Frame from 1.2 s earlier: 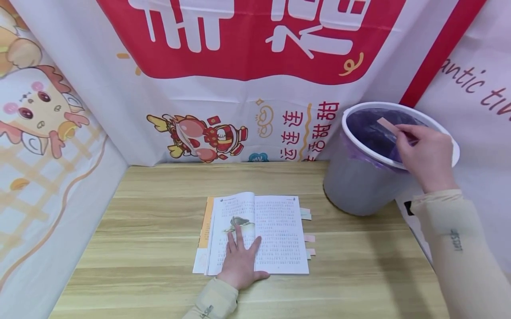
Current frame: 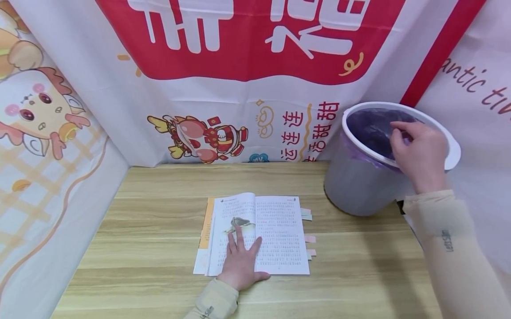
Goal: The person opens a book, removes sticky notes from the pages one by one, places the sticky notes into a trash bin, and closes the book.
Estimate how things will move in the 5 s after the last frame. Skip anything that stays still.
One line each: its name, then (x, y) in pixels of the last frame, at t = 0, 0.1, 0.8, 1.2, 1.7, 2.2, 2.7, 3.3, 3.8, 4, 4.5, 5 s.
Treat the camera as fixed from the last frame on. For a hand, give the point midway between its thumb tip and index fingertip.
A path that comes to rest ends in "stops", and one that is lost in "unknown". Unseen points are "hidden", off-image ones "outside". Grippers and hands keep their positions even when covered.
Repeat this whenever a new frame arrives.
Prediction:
right hand: (388, 125) (386, 128) (345, 194) (322, 234) (310, 247) (305, 244) (299, 240) (296, 241) (294, 243) (294, 243) (291, 244) (285, 240)

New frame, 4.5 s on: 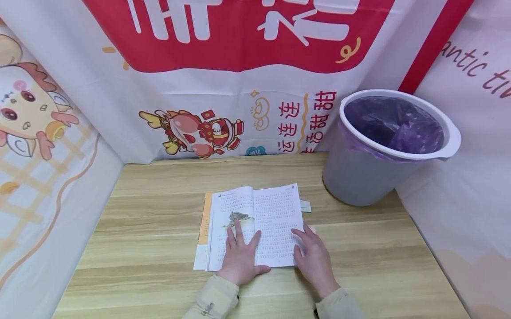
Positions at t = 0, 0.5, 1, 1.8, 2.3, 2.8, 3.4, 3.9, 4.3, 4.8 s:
left hand: (261, 249) (259, 246) (243, 250) (230, 253) (224, 256) (187, 247) (225, 231) (233, 233) (250, 241) (261, 246)
right hand: (290, 238) (284, 235) (279, 237) (252, 246) (242, 249) (231, 253) (231, 255) (236, 252) (257, 242) (272, 231)

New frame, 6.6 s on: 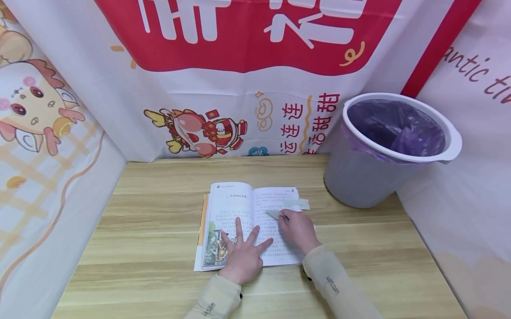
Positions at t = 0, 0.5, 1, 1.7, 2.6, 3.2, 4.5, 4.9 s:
pale green square sticky note: (274, 214) (282, 211) (294, 212) (311, 225) (338, 209) (392, 165) (401, 122) hidden
right hand: (275, 215) (283, 213) (294, 211) (312, 216) (342, 206) (396, 163) (403, 118) (392, 122)

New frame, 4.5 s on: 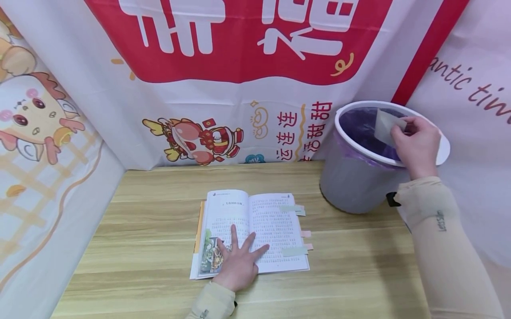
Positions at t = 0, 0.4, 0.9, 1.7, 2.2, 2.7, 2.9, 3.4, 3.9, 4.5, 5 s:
right hand: (392, 125) (381, 128) (388, 126) (349, 185) (315, 223) (299, 244) (298, 246) (298, 248) (296, 248) stops

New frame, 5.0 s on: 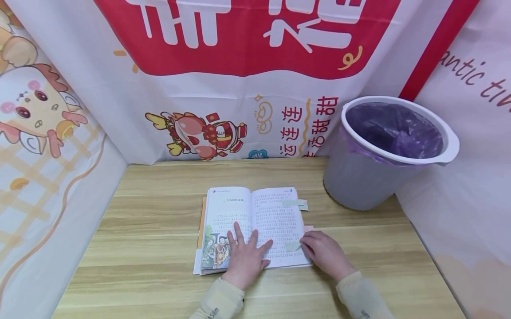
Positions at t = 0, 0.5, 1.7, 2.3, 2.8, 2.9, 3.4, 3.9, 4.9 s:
pale green sticky note strip: (294, 245) (294, 239) (314, 217) (350, 186) (396, 144) (399, 139) (400, 124) (401, 119) (394, 125)
right hand: (297, 243) (299, 242) (320, 223) (359, 192) (407, 152) (411, 145) (413, 127) (412, 122) (404, 126)

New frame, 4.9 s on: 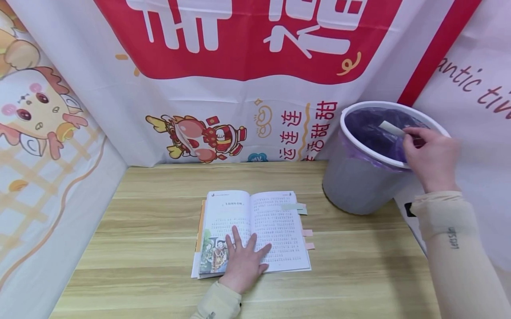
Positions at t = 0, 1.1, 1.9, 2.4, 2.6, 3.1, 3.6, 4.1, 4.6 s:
right hand: (403, 131) (390, 138) (352, 175) (336, 188) (330, 192) (319, 201) (312, 208) (308, 214) (305, 217)

